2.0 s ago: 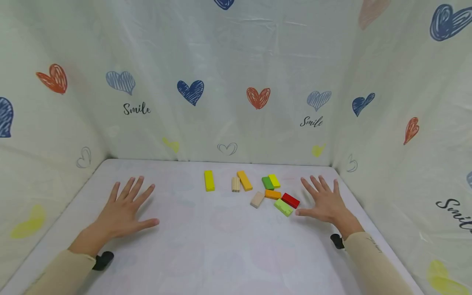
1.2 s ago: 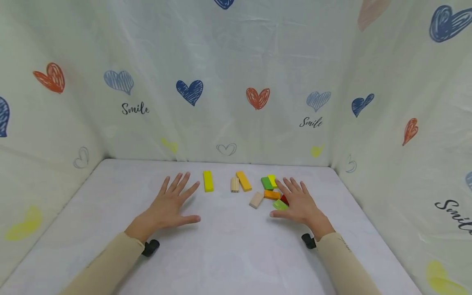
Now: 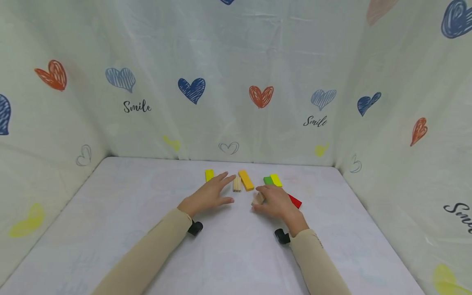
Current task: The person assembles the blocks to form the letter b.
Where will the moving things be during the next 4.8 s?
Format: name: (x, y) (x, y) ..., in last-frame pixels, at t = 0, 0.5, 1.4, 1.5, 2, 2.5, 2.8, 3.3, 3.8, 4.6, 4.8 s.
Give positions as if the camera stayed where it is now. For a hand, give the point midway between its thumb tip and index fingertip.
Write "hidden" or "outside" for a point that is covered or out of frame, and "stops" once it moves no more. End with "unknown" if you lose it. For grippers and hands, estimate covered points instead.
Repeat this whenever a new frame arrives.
striped natural wood block: (237, 184) (237, 184) (237, 185) (237, 185) (236, 190) (229, 199) (225, 205) (221, 208) stops
plain natural wood block: (259, 198) (259, 199) (258, 199) (258, 199) (256, 201) (252, 205) (249, 207) (246, 211) (242, 215) (237, 219) (234, 222)
left hand: (232, 190) (241, 187) (237, 184) (237, 184) (235, 191) (228, 200) (224, 206) (220, 210) (219, 211) stops
right hand: (253, 200) (254, 201) (255, 202) (255, 202) (253, 203) (248, 208) (245, 209) (240, 213) (235, 218) (233, 221) (230, 224)

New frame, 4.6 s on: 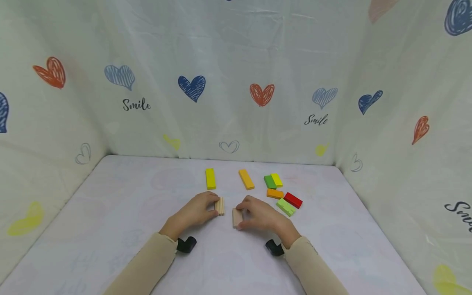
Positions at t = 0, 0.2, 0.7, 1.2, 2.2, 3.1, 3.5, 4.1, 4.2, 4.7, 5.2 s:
plain natural wood block: (237, 218) (234, 221) (229, 224) (225, 225) (224, 226) stops
right hand: (234, 221) (230, 223) (225, 228) (222, 229) stops

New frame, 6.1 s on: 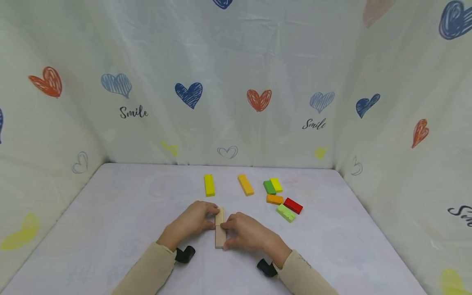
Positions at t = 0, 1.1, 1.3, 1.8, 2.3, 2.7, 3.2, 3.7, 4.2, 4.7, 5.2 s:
left hand: (214, 222) (213, 227) (213, 227) (212, 229) (212, 228) (215, 232) (214, 237) stops
right hand: (219, 240) (217, 246) (217, 246) (217, 245) (217, 245) (224, 228) (226, 207) (216, 194) (208, 188) (204, 186) (204, 187)

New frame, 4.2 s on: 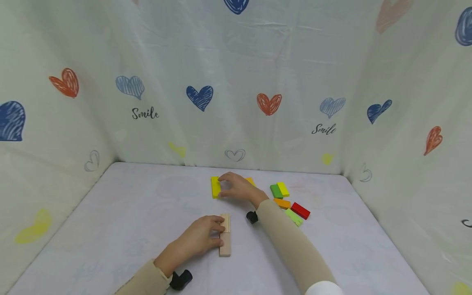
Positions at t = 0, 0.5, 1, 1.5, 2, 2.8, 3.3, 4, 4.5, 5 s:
long yellow block: (215, 188) (216, 187) (215, 188) (218, 191) (223, 196) (225, 200) (226, 202) (227, 207) stops

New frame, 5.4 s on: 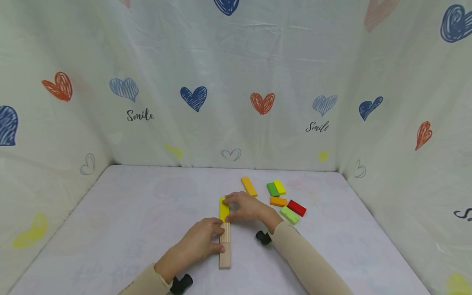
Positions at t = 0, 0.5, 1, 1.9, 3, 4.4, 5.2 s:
long orange block: (249, 186) (249, 186) (249, 186) (249, 186) (248, 188) (244, 192) (239, 190)
right hand: (221, 213) (220, 214) (221, 214) (237, 188) (243, 190) (240, 194) (236, 193)

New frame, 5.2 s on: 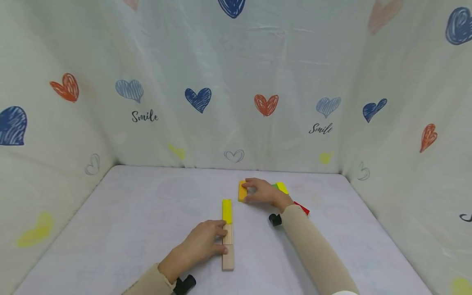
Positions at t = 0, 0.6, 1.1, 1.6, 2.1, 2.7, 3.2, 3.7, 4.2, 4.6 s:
long orange block: (243, 191) (232, 188) (227, 188) stops
right hand: (239, 194) (230, 191) (225, 192) (224, 193) (224, 193) (224, 193) (224, 193) (224, 193) (224, 192) (229, 194)

